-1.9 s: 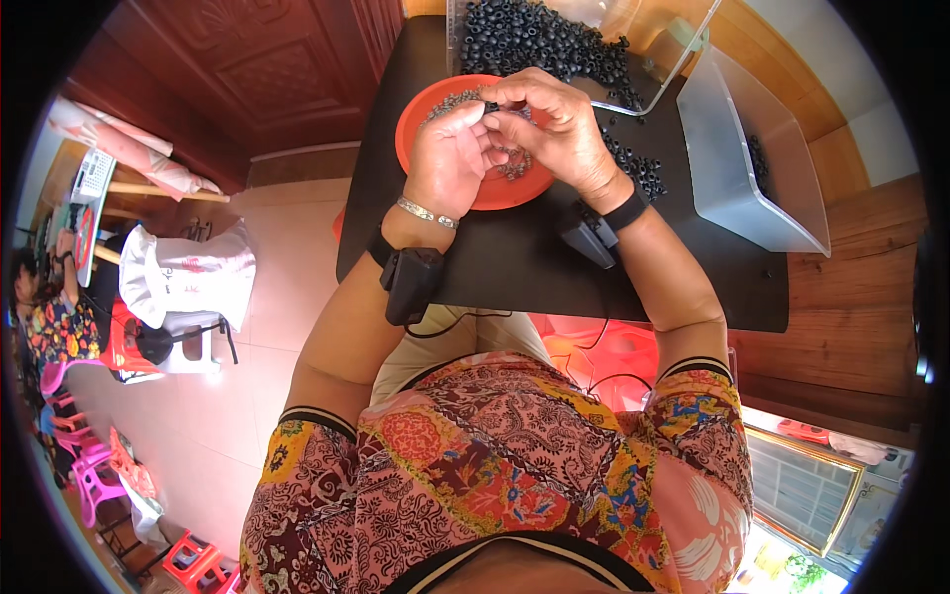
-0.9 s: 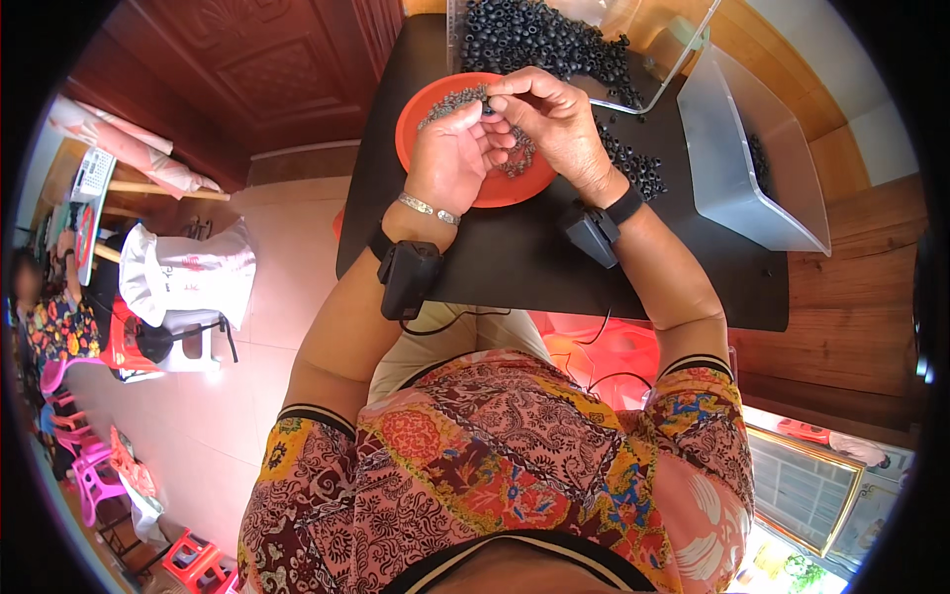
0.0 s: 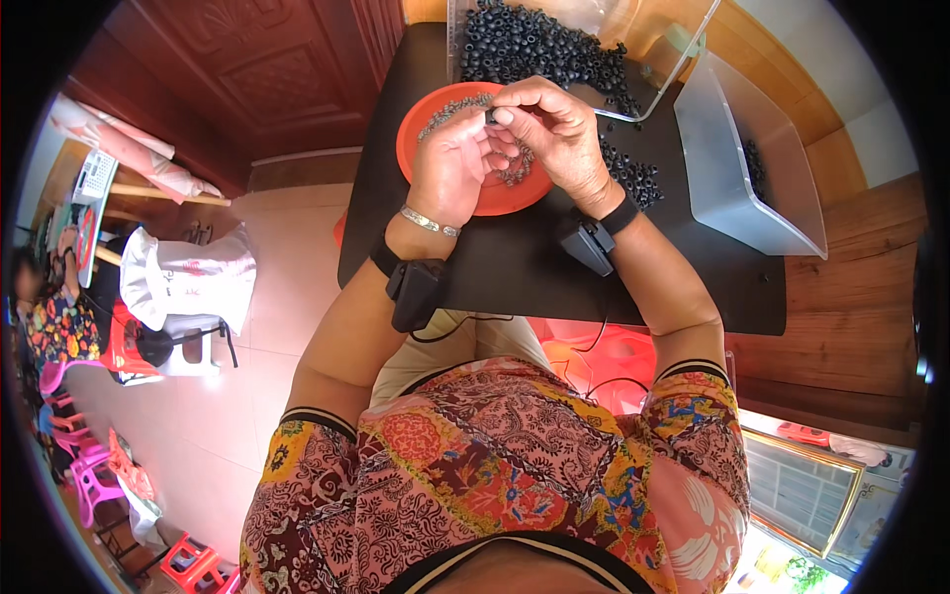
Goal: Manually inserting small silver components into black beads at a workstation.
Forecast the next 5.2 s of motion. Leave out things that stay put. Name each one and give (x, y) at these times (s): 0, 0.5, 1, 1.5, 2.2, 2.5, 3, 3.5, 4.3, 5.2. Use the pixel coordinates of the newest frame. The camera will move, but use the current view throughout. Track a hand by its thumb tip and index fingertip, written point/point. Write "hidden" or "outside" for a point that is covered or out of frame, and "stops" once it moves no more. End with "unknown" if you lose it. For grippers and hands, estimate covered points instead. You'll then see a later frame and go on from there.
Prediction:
black bead: hidden hidden hidden hidden hidden hidden hidden (513, 120) (501, 122) (457, 106)
left hand: (475, 112)/(501, 115) (470, 109)/(496, 105) (471, 109)/(495, 110) (462, 117)/(482, 109) (459, 111)/(479, 122) (462, 113)/(479, 125) (465, 114)/(486, 127) (488, 119)/(509, 125) (485, 119)/(506, 119) (443, 104)/(469, 111)
right hand: (502, 120)/(497, 106) (489, 137)/(494, 103) (490, 128)/(491, 106) (484, 131)/(479, 113) (727, 45)/(736, 36) (592, 91)/(590, 80) (571, 124)/(568, 108) (520, 129)/(501, 97) (511, 131)/(506, 109) (504, 163)/(499, 160)

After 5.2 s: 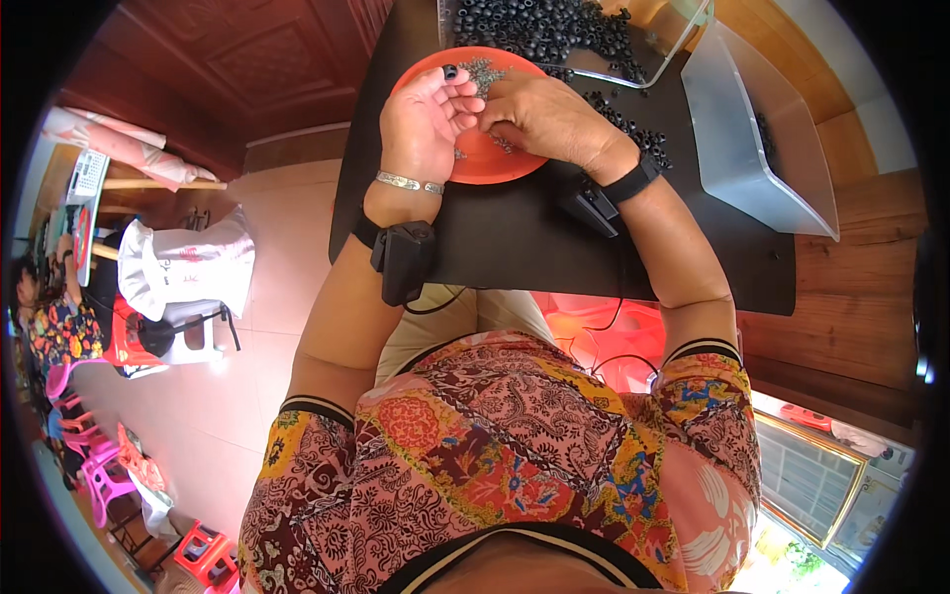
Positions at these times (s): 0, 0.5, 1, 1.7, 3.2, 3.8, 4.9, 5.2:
black bead: (450, 71) (452, 73) (489, 86) (474, 89) (477, 85) (494, 84) (487, 81) (479, 85)
left hand: (434, 70)/(462, 75) (438, 71)/(465, 78) (473, 84)/(500, 91) (461, 84)/(484, 91) (463, 82)/(486, 95) (476, 81)/(502, 93) (470, 77)/(493, 81) (468, 85)/(480, 86)
right hand: (502, 129)/(496, 126) (504, 103)/(499, 95) (507, 65)/(491, 65) (484, 84)/(473, 78) (615, 86)/(610, 78) (507, 68)/(491, 72) (498, 96)/(493, 64) (488, 96)/(498, 91)

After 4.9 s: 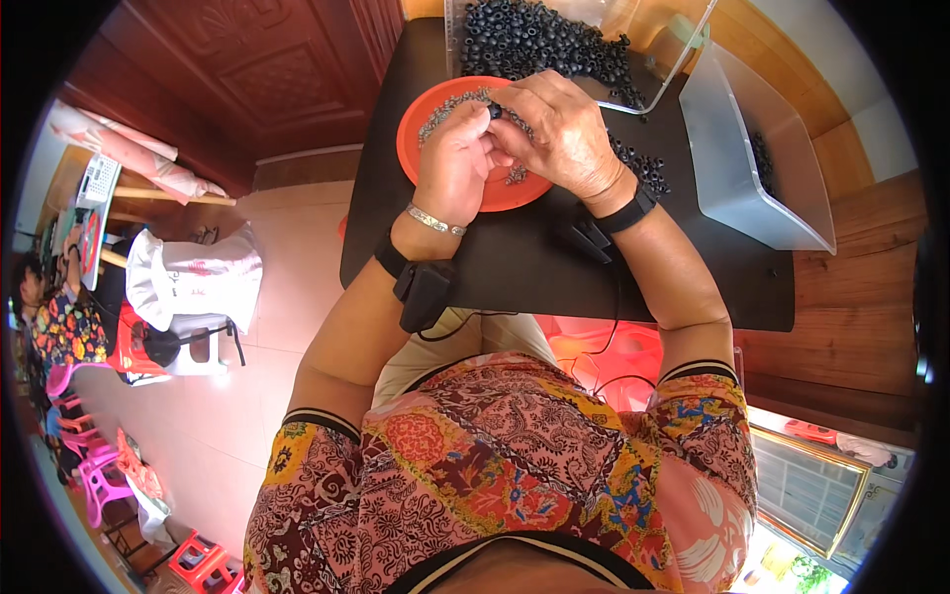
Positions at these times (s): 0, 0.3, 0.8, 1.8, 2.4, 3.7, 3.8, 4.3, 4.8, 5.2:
black bead: hidden hidden hidden hidden (501, 113) (451, 95) (444, 95) (404, 94) stops
left hand: (478, 108)/(500, 111) (476, 115)/(487, 117) (464, 103)/(486, 110) (466, 110)/(484, 120) (486, 114)/(508, 110) (437, 93)/(460, 101) (430, 92)/(452, 100) (386, 95)/(413, 95) (386, 94)/(413, 94) unknown
right hand: (505, 126)/(500, 96) (495, 127)/(505, 121) (707, 22)/(717, 7) (596, 145)/(592, 130) (508, 128)/(495, 94) (510, 127)/(501, 115) (506, 144)/(494, 135) (517, 148)/(487, 142) (479, 161)/(462, 160) (505, 137)/(492, 135)

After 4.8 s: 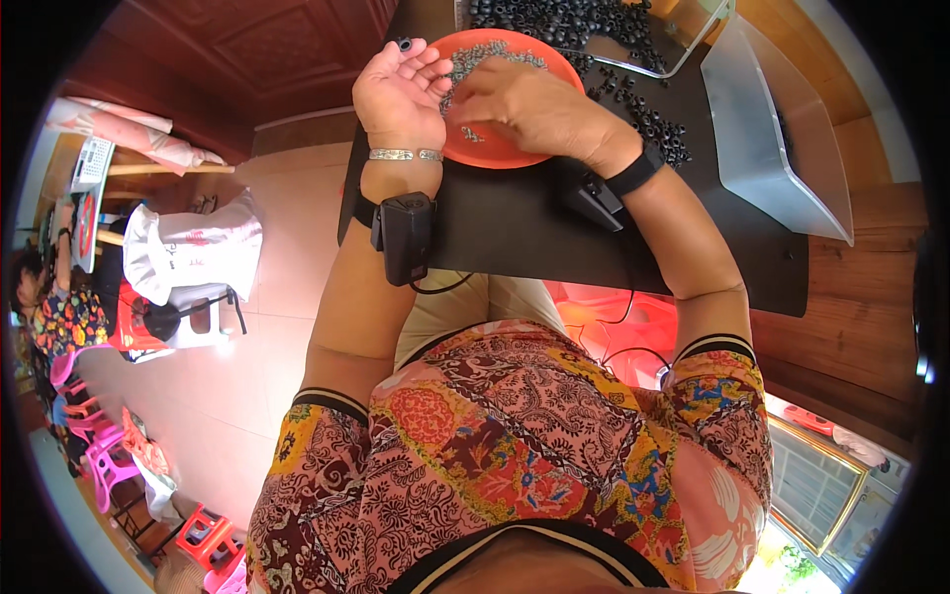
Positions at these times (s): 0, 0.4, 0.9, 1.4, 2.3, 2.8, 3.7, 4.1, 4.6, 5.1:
black bead: (404, 45) (412, 45) (422, 46) (498, 59) (489, 64) (486, 61) (495, 66) (524, 68) stops
small black plastic insert: hidden hidden hidden hidden hidden hidden hidden (536, 45) (522, 52) (519, 54)
right hand: (489, 116)/(470, 115) (517, 93)/(503, 89) (510, 114)/(500, 105) (519, 45)/(510, 44) (509, 79)/(507, 59) (623, 63)/(622, 56) (602, 66)/(601, 58) (551, 37)/(535, 28) (534, 45)/(523, 35) (529, 54)/(515, 46)

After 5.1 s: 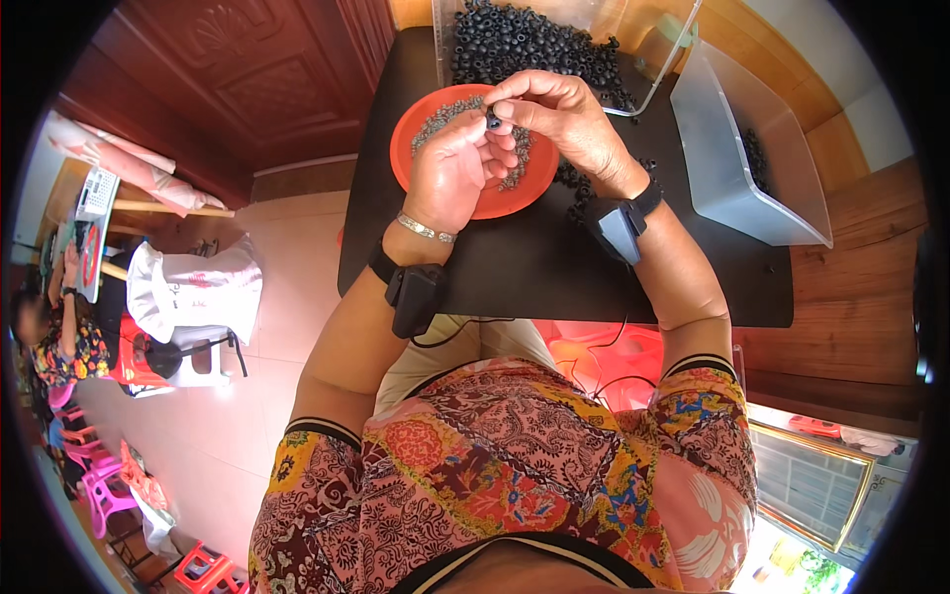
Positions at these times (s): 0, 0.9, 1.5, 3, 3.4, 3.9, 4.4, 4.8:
black bead: (493, 120) (482, 117) (479, 116) (746, 36) hidden hidden hidden hidden
left hand: (474, 119)/(498, 128) (464, 113)/(489, 114) (461, 109)/(488, 112) (438, 111)/(464, 117) (432, 111)/(457, 119) (439, 112)/(460, 121) (442, 110)/(463, 122) (466, 117)/(485, 127)
right hand: (501, 109)/(488, 103) (485, 136)/(480, 105) (481, 133)/(481, 102) (736, 35)/(754, 17) (610, 84)/(610, 70) (582, 122)/(580, 112) (567, 126)/(569, 117) (528, 114)/(521, 99)

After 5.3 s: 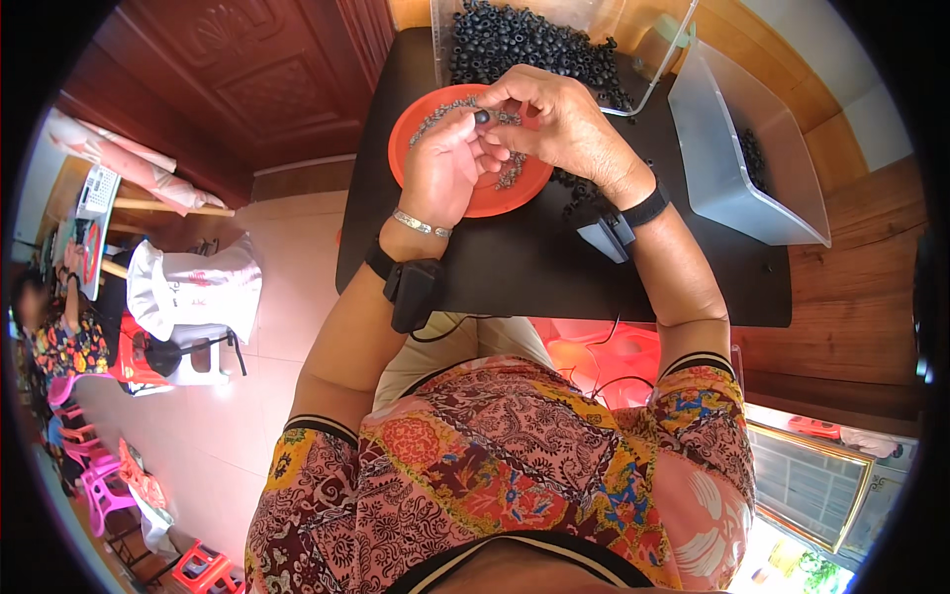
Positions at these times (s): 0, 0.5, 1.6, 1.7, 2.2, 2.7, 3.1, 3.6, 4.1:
black bead: (481, 117) (487, 121) (464, 110) (449, 109) (444, 109) (445, 111) (443, 111) (449, 113) (484, 121)
left hand: (469, 115)/(488, 119) (470, 117)/(491, 120) (456, 112)/(479, 118) (439, 110)/(463, 113) (430, 109)/(456, 112) (433, 109)/(457, 113) (432, 109)/(456, 114) (438, 110)/(462, 116) (469, 120)/(492, 127)
right hand: (498, 129)/(492, 106) (500, 126)/(500, 108) (505, 128)/(502, 111) (505, 147)/(502, 132) (505, 171)/(507, 165) (504, 137)/(502, 129) (487, 160)/(488, 151) (495, 124)/(497, 121) (489, 104)/(482, 108)

